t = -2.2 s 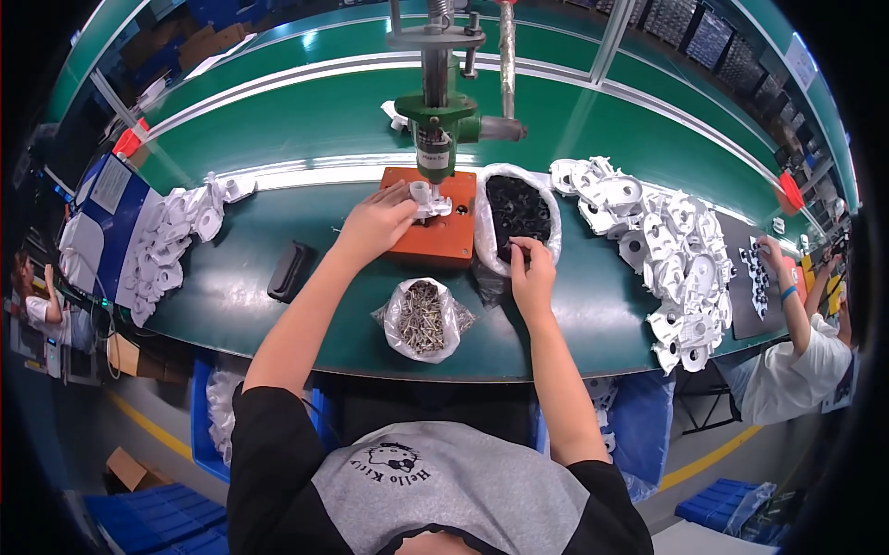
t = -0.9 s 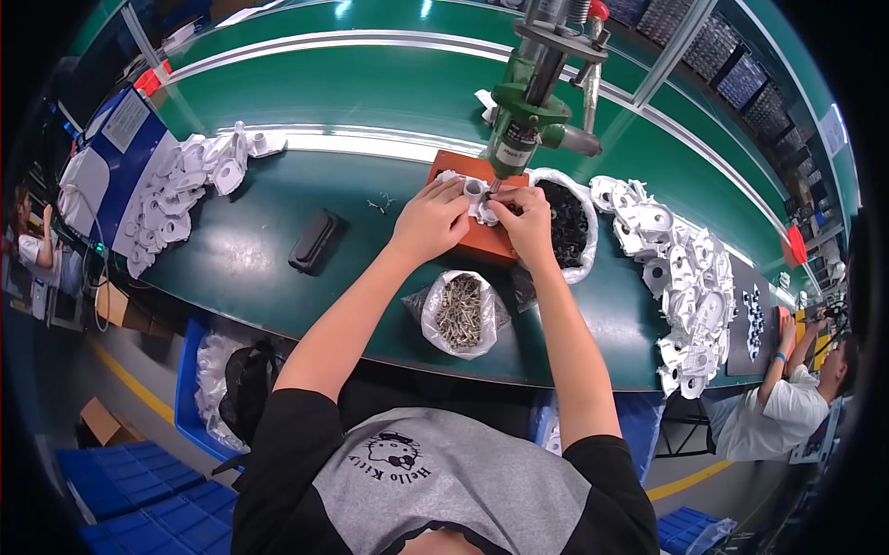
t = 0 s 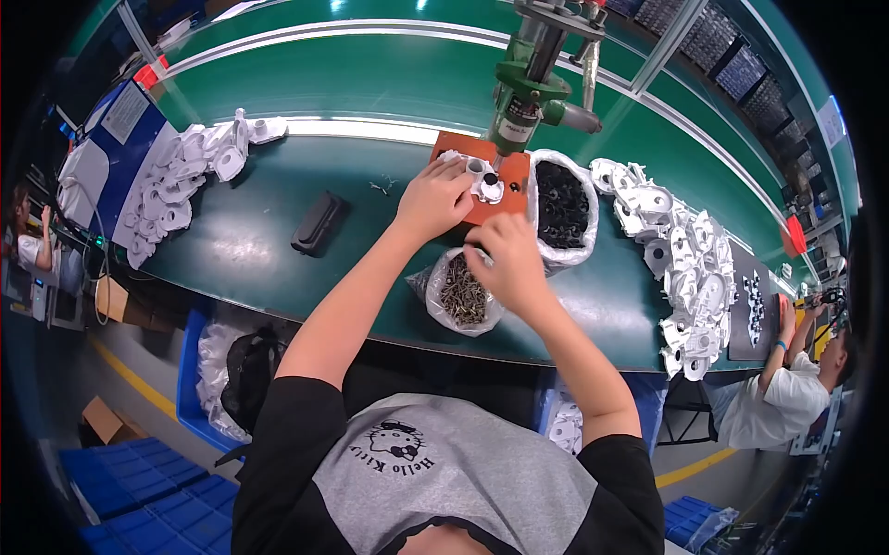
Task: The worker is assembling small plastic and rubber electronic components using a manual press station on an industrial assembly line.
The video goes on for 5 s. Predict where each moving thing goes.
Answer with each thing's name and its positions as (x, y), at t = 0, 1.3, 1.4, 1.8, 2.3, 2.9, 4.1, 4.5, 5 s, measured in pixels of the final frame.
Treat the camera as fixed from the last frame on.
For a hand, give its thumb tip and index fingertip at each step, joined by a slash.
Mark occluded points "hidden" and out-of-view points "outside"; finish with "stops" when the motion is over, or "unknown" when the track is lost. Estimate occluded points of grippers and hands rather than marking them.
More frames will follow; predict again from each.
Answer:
press lever with red knob: (590, 62) (590, 62) (590, 62) (590, 62) (590, 62) (590, 62) (590, 62) (597, 64) (610, 67)
small metal pin: hidden (507, 201) (510, 191) (501, 176) (500, 173) (499, 175) hidden hidden hidden
right hand: (471, 250)/(475, 238) (515, 202)/(518, 201) (517, 190)/(520, 190) (506, 178)/(507, 175) (505, 176)/(506, 174) (502, 178)/(505, 177) (530, 176)/(524, 169) (628, 16)/(618, 11) outside

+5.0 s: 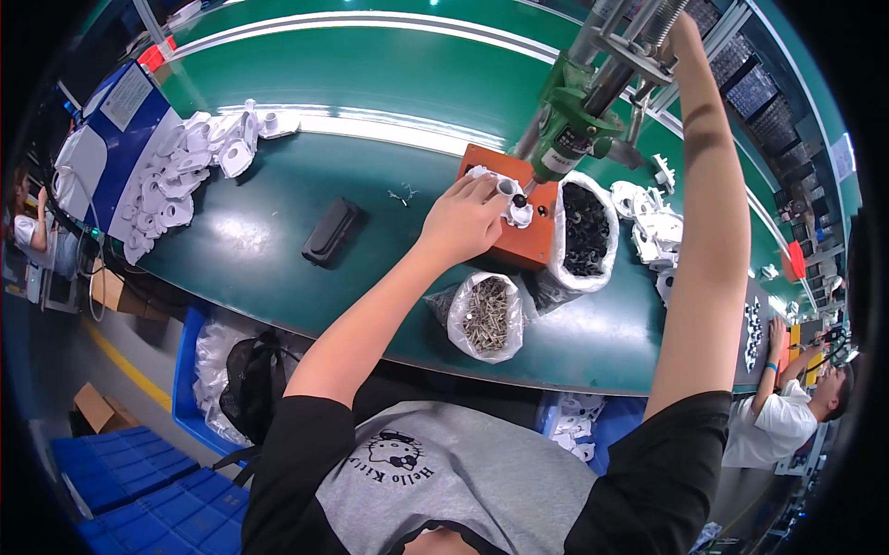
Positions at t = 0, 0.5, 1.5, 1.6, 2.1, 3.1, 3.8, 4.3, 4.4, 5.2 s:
white plastic housing assembly: (508, 197) (521, 205) (551, 215) (546, 212) (560, 204) (571, 214) (466, 71) stops
press lever with red knob: (645, 92) (692, 210) (693, 125) (673, 116) (639, 85) stops
white plastic housing: (236, 157) (236, 157) (236, 157) (236, 157) (236, 157) (236, 157) (236, 157) (243, 154) (237, 156) (298, 231)
white plastic cover plate: hidden hidden hidden hidden hidden (633, 263) (624, 264) (623, 273) (615, 268) (627, 313)
left hand: (493, 214)/(498, 198) (490, 211)/(496, 193) (483, 209)/(484, 195) (480, 210)/(482, 194) (482, 210)/(483, 194) (499, 203)/(495, 167) (383, 121)/(367, 110) (231, 159)/(231, 161) (227, 160)/(230, 162) (279, 254)/(291, 240)
right hand: outside (755, 350)/(756, 309) (736, 73)/(732, 50) (708, 65)/(713, 38) (648, 166)/(651, 161) (632, 271)/(639, 262) (629, 269)/(633, 259) (620, 273)/(628, 271) (607, 270)/(617, 269) (623, 317)/(640, 301)

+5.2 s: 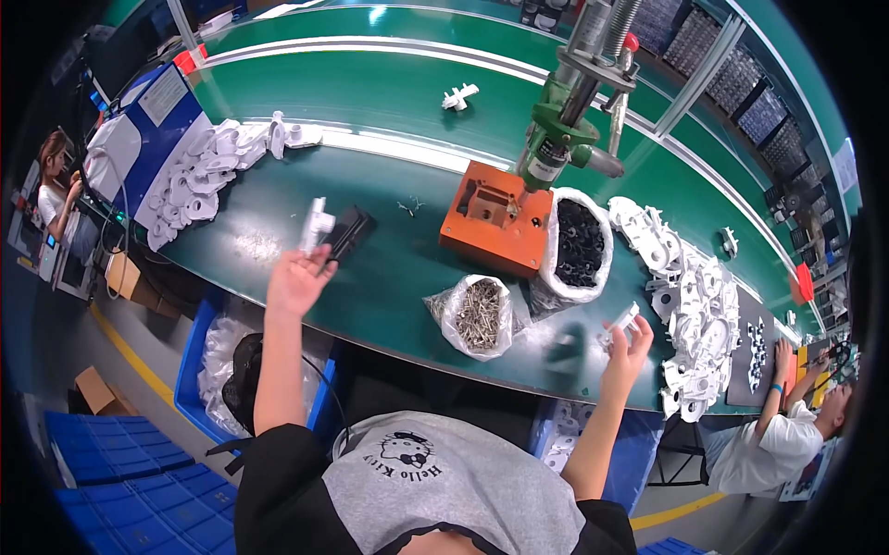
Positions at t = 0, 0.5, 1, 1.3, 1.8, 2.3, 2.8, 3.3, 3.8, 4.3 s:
white plastic housing: (317, 228) (498, 323) (525, 329) (522, 331) (506, 305) (533, 208) (543, 207) (539, 208) (530, 208) (518, 203)
white plastic cover plate: (621, 326) (528, 330) (523, 320) (516, 325) (496, 301) (500, 213) (509, 215) (511, 219) stops
black rubber cap: hidden hidden hidden hidden hidden hidden (574, 258) (582, 256) (582, 251) (523, 211)
left hand: (296, 251)/(309, 241) (473, 330)/(471, 299) (487, 352)/(499, 321) (495, 369)/(500, 330) (476, 320)/(464, 304) (461, 217)/(468, 200) (486, 220)/(480, 203) (489, 223)/(483, 210) (488, 222)/(492, 213) (490, 224)/(492, 217)
right hand: (617, 329)/(634, 315) (506, 355)/(547, 305) (501, 353)/(543, 306) (496, 350)/(535, 306) (542, 321)/(554, 298) (555, 261)/(558, 254) (568, 258)/(571, 252) (575, 258)/(585, 247) (579, 257)/(585, 248) (527, 214)/(525, 205)

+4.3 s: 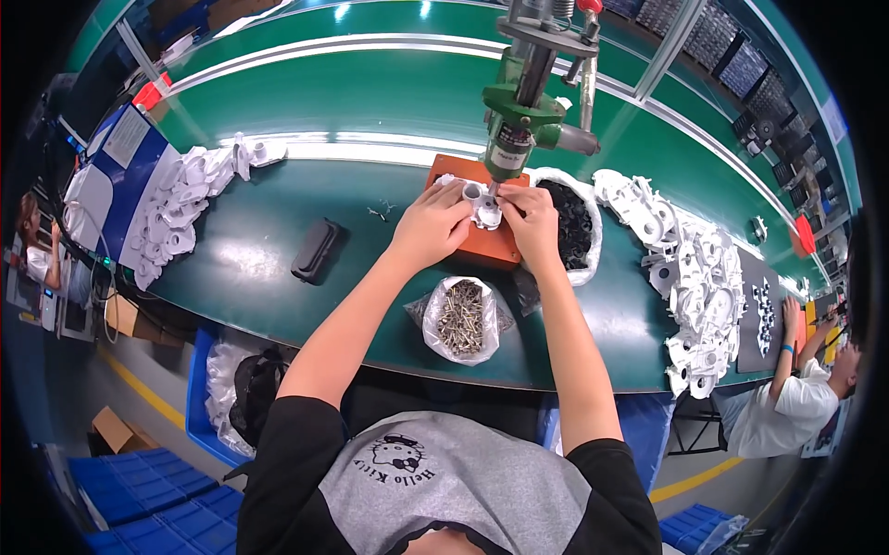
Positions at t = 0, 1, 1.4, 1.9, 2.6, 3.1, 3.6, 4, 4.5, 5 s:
small metal pin: hidden hidden hidden hidden (479, 285) (511, 246) (505, 208) (500, 203) (497, 196) (494, 196)
right hand: (503, 201)/(500, 193) (490, 222)/(489, 206) (462, 327)/(463, 310) (458, 319)/(460, 315) (487, 286)/(481, 281) (519, 251)/(511, 242) (513, 210)/(510, 203) (510, 199)/(510, 193) (499, 195)/(501, 192) (495, 195)/(501, 193)

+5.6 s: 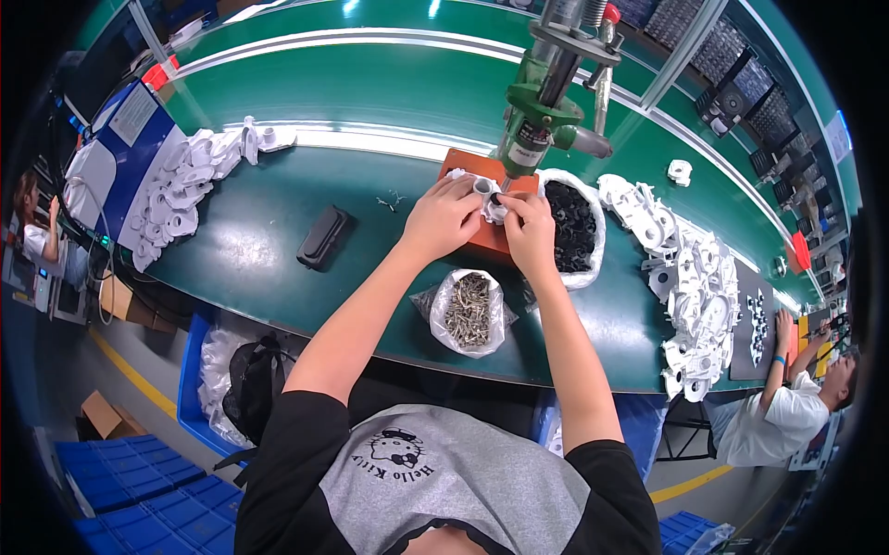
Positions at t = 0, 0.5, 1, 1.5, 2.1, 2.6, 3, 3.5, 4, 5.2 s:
press lever with red knob: (606, 78) (606, 78) (620, 94) (639, 94) (598, 235) (620, 67) (605, 76) stops
white plastic housing: (485, 194) (480, 195) (476, 192) (478, 193) (485, 197) (479, 199) (476, 198) (488, 200) (495, 187) (450, 207)
white plastic cover plate: (495, 212) (496, 213) (499, 213) (500, 213) (501, 212) (497, 212) (496, 212) (496, 211) (490, 192) (407, 228)
black rubber cap: (496, 198) (496, 198) (496, 198) (496, 198) (496, 198) (496, 198) (496, 198) (497, 197) (491, 175) hidden
white plastic cover plate: hidden hidden hidden hidden hidden hidden (619, 195) (612, 227) (620, 249) (618, 261)
left hand: (475, 211)/(473, 202) (473, 213)/(474, 203) (478, 213)/(477, 203) (477, 213)/(478, 204) (479, 211)/(481, 201) (475, 212)/(476, 200) (473, 211)/(472, 188) (474, 205)/(476, 169) (478, 192)/(483, 157) (423, 205)/(408, 180)
right hand: (510, 210)/(501, 196) (586, 181)/(573, 172) (622, 3)/(621, 3) (782, 45)/(778, 78) (536, 361)/(569, 348) (655, 26)/(638, 13) (623, 196)/(635, 173) (607, 235)/(620, 234) (628, 247)/(636, 242) (632, 257)/(635, 247)

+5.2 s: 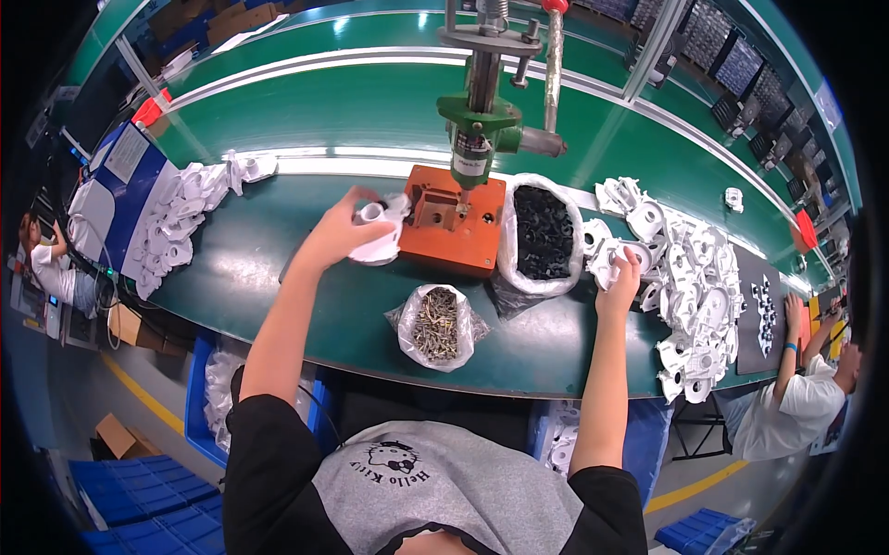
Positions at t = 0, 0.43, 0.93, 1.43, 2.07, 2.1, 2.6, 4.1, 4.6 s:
white plastic housing: (376, 229) (362, 160) (369, 104) (369, 104) (369, 104) (369, 104) (369, 104) (369, 104) hidden
white plastic cover plate: (606, 262) (605, 265) (611, 269) (614, 273) (601, 277) (601, 278) (569, 317) (479, 336) (456, 322)
white plastic housing: hidden hidden (246, 162) (244, 167) (244, 209) (243, 210) (275, 247) (469, 323) (441, 314)
white plastic housing: (258, 166) (258, 166) (258, 166) (265, 169) (260, 206) (259, 205) (242, 221) stops
left hand: (389, 224)/(377, 200) (341, 181)/(325, 160) (274, 172)/(257, 153) (259, 174)/(249, 162) (242, 216)/(239, 198) (240, 220)/(237, 203) (256, 248)/(261, 235) (469, 373)/(456, 343) (439, 338)/(425, 326)
right hand: (620, 257)/(623, 246) (614, 255)/(602, 247) (628, 254)/(605, 238) (644, 259)/(609, 237) (627, 264)/(597, 250) (626, 264)/(595, 251) (590, 315)/(574, 280) (471, 355)/(501, 285) (479, 335)/(486, 283)

